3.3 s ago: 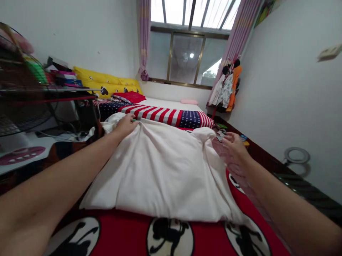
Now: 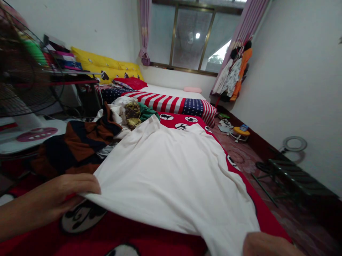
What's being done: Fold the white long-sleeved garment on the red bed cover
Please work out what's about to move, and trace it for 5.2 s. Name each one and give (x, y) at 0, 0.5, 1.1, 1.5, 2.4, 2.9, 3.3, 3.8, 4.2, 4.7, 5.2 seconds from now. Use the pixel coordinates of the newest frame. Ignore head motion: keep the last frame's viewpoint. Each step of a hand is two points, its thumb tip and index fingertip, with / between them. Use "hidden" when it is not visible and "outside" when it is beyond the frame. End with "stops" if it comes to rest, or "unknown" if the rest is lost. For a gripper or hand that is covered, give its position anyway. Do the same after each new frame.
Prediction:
white shirt: hidden (172, 177) (171, 151) (166, 153) (165, 154) (166, 152) (165, 155) (163, 153) (166, 151) stops

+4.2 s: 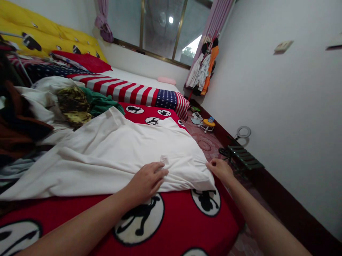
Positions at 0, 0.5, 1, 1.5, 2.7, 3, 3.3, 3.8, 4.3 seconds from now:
left hand: (161, 179)/(168, 174) (158, 175)/(153, 165) (149, 170)/(147, 169) (148, 159)/(147, 160) (158, 181)/(161, 176) (162, 188)/(163, 186) (161, 187)/(161, 190) (146, 165)/(149, 158) (160, 186)/(160, 187)
right hand: (207, 161)/(210, 166) (202, 178)/(203, 179) (198, 159)/(197, 163) (197, 144)/(196, 142) (199, 160)/(200, 159) (203, 172)/(205, 174) (203, 168)/(204, 159) (205, 171)/(203, 169) (195, 163)/(194, 160)

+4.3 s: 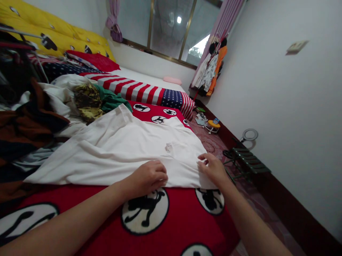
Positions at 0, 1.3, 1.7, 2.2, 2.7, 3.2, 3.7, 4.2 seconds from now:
white shirt: (138, 149) (150, 152) (150, 151) (149, 146) (142, 145) (142, 138) (138, 138) (142, 139)
left hand: (166, 181)/(165, 183) (97, 151)/(98, 151) (98, 143)/(105, 143) (155, 166)/(155, 152) (155, 164)/(155, 150) (154, 162)/(156, 146) unknown
right hand: (200, 162)/(199, 159) (174, 158)/(173, 156) (165, 167)/(162, 161) (165, 166)/(162, 162) (155, 140)/(155, 141) (99, 157)/(95, 157) (96, 158)/(91, 153) (97, 155)/(91, 153)

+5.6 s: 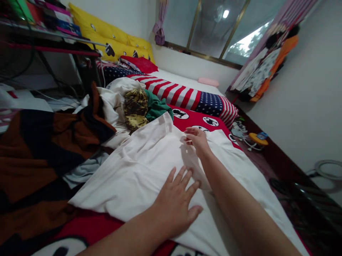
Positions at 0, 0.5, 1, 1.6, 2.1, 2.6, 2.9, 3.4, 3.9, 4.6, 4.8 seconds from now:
white shirt: (179, 167) (173, 167) (180, 174) (192, 186) (188, 190) (198, 199) (201, 205) (199, 201) (200, 201) (193, 199) (182, 191)
left hand: (205, 209)/(202, 182) (203, 209)/(202, 182) (204, 209)/(202, 182) (201, 204)/(199, 182) (171, 131)/(184, 124) (162, 124)/(165, 129) (143, 154)/(143, 161) (151, 147)/(149, 140) (143, 136)/(144, 132) (175, 178)/(179, 175) (226, 220)/(236, 204)

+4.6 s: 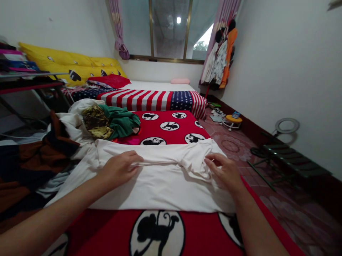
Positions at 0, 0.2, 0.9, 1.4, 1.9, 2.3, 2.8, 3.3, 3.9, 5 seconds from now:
white shirt: (155, 176) (147, 174) (150, 174) (150, 174) (149, 175) (148, 175) (146, 175) (146, 176) (145, 173) (148, 175)
left hand: (139, 166)/(144, 164) (179, 182)/(186, 169) (194, 163)/(198, 163) (198, 168)/(196, 160) (190, 178)/(195, 160) (183, 167)/(188, 159) (180, 163)/(183, 163) (192, 169)/(194, 155) (197, 182)/(198, 163) (196, 169)/(188, 145)
right hand: (207, 161)/(206, 161) (216, 156)/(215, 154) (212, 156)/(208, 155) (217, 161)/(215, 159) (210, 169)/(211, 164) (212, 184)/(208, 177) (221, 169)/(215, 169) (206, 176)/(212, 184) (216, 144)/(217, 147) (218, 165)/(219, 168)

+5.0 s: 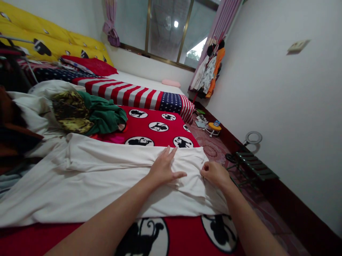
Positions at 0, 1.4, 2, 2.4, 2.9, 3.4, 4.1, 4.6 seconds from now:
white shirt: (131, 178) (153, 178) (148, 182) (171, 186) (184, 178) (187, 182) (188, 181) (185, 179)
left hand: (183, 172)/(177, 148) (81, 163)/(82, 151) (79, 165)/(72, 162) (130, 186)/(135, 168) (133, 172)/(136, 165) (161, 212)/(166, 199) (171, 207)/(165, 207) (179, 178)/(178, 157)
right hand: (203, 169)/(203, 172) (182, 172)/(184, 161) (162, 186)/(160, 177) (128, 177)/(135, 164) (202, 155)/(201, 148) (208, 165)/(205, 160) (208, 174)/(209, 171) (209, 149)/(207, 148)

